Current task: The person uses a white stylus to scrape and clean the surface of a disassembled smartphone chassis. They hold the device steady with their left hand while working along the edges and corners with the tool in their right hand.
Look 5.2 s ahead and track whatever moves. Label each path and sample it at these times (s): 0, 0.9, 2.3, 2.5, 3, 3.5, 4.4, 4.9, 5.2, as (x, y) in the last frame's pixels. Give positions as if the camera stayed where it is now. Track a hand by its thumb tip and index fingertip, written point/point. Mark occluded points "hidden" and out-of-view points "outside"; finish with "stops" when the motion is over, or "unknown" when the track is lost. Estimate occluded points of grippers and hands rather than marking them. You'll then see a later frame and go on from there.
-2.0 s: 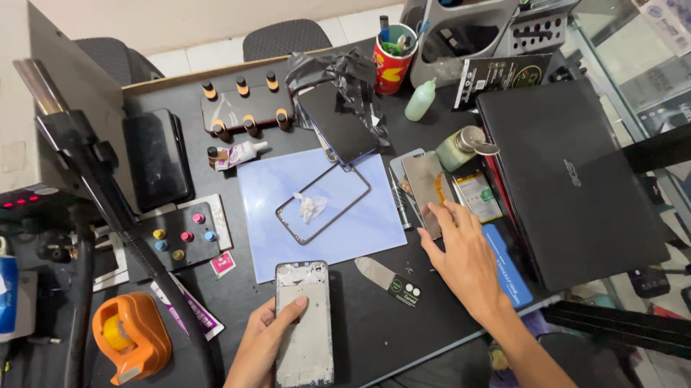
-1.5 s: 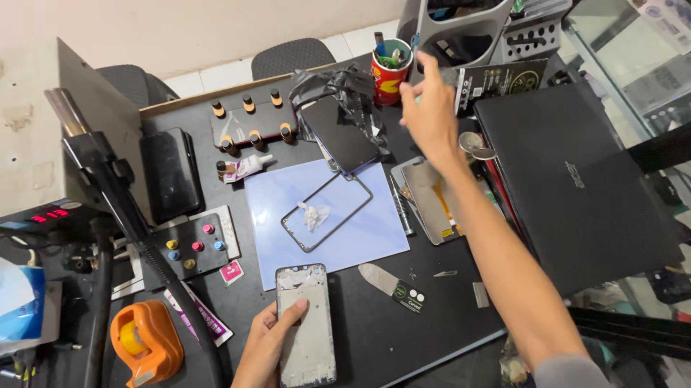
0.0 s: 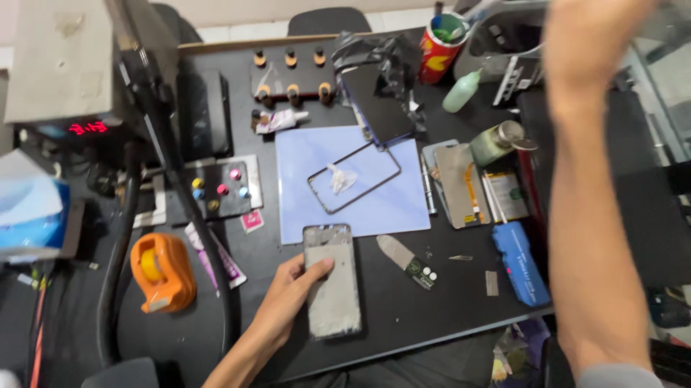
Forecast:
gray smartphone chassis: (331, 281) (344, 269) (345, 265) (346, 265) (349, 270) (357, 289) stops
white stylus tool: hidden (421, 268) (423, 326) (417, 316) (411, 304) (435, 336) (426, 333) stops
left hand: (329, 262)/(339, 264) (334, 270)/(327, 263) (348, 295)/(362, 260) (347, 295)/(359, 261) (352, 299)/(363, 269) (356, 315)/(369, 284) (343, 317)/(364, 281) stops

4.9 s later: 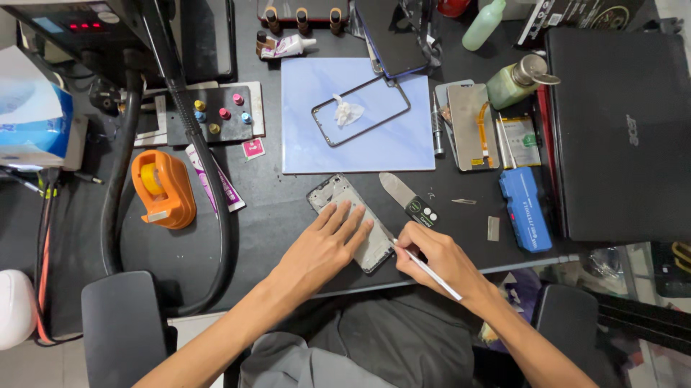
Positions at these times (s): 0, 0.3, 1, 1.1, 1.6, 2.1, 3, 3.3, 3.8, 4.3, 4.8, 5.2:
white stylus tool: (426, 269) (427, 269) (429, 268) (430, 268) (429, 266) (430, 268) (427, 274) (427, 272) (424, 272) (417, 262) (432, 277) (437, 285)
right hand: (398, 253)/(405, 246) (396, 252)/(406, 245) (396, 250)/(406, 245) (397, 250)/(406, 245) (395, 249)/(405, 243) (398, 251)/(403, 240) (396, 251)/(405, 244) (396, 249)/(404, 242) (394, 255)/(403, 247) (391, 247)/(396, 240) (400, 258)/(408, 252) (407, 264)/(416, 257)

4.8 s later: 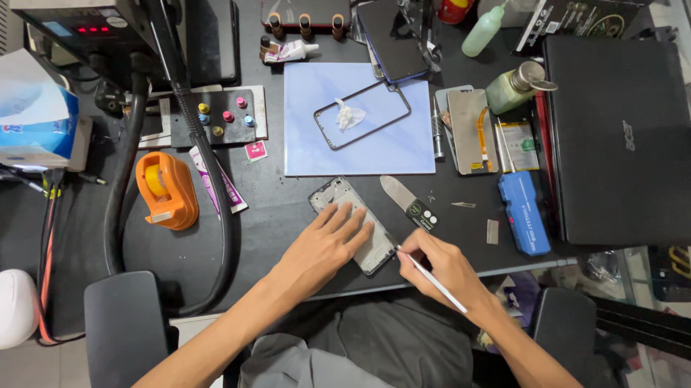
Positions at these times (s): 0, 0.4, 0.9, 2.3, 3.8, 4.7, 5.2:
white stylus tool: (432, 279) (438, 286) (436, 286) (446, 280) (432, 270) (444, 283) (445, 281)
right hand: (401, 260)/(409, 254) (407, 266)/(416, 259) (407, 266)/(416, 259) (413, 260)/(420, 250) (405, 257)/(408, 244) (414, 263)/(418, 252) (414, 265)/(418, 252)

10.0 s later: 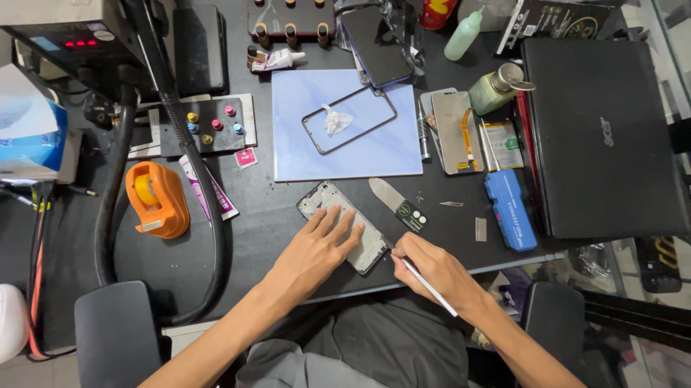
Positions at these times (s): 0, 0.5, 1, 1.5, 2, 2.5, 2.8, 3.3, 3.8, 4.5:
white stylus tool: (424, 282) (425, 283) (426, 281) (420, 276) (420, 276) (417, 272) (416, 274) (416, 273) (414, 270) (411, 270)
right hand: (398, 263)/(404, 255) (395, 262)/(401, 253) (394, 261)/(401, 252) (391, 259)/(398, 250) (394, 259)/(400, 251) (387, 253)/(395, 245) (386, 252)/(393, 245) (384, 253)/(392, 245) stops

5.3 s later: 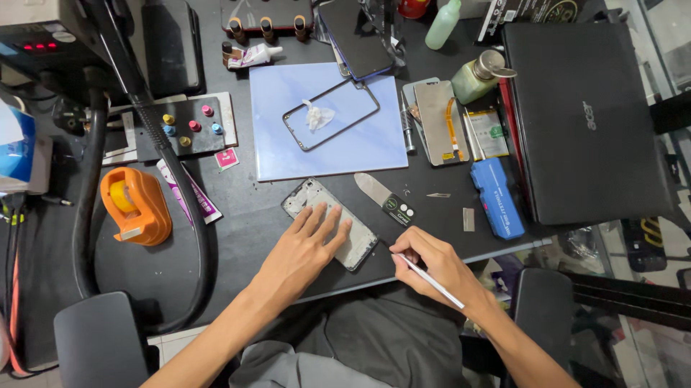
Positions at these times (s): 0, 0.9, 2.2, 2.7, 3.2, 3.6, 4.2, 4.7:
white stylus tool: (426, 277) (422, 275) (412, 263) (403, 260) (403, 257) (399, 253) (406, 270) (399, 270)
right hand: (396, 261)/(399, 250) (393, 261)/(396, 248) (382, 251)/(385, 237) (375, 246)/(378, 234) (371, 240)/(377, 231) (370, 238)/(374, 229) (377, 253)/(381, 242) (372, 250)/(377, 239)

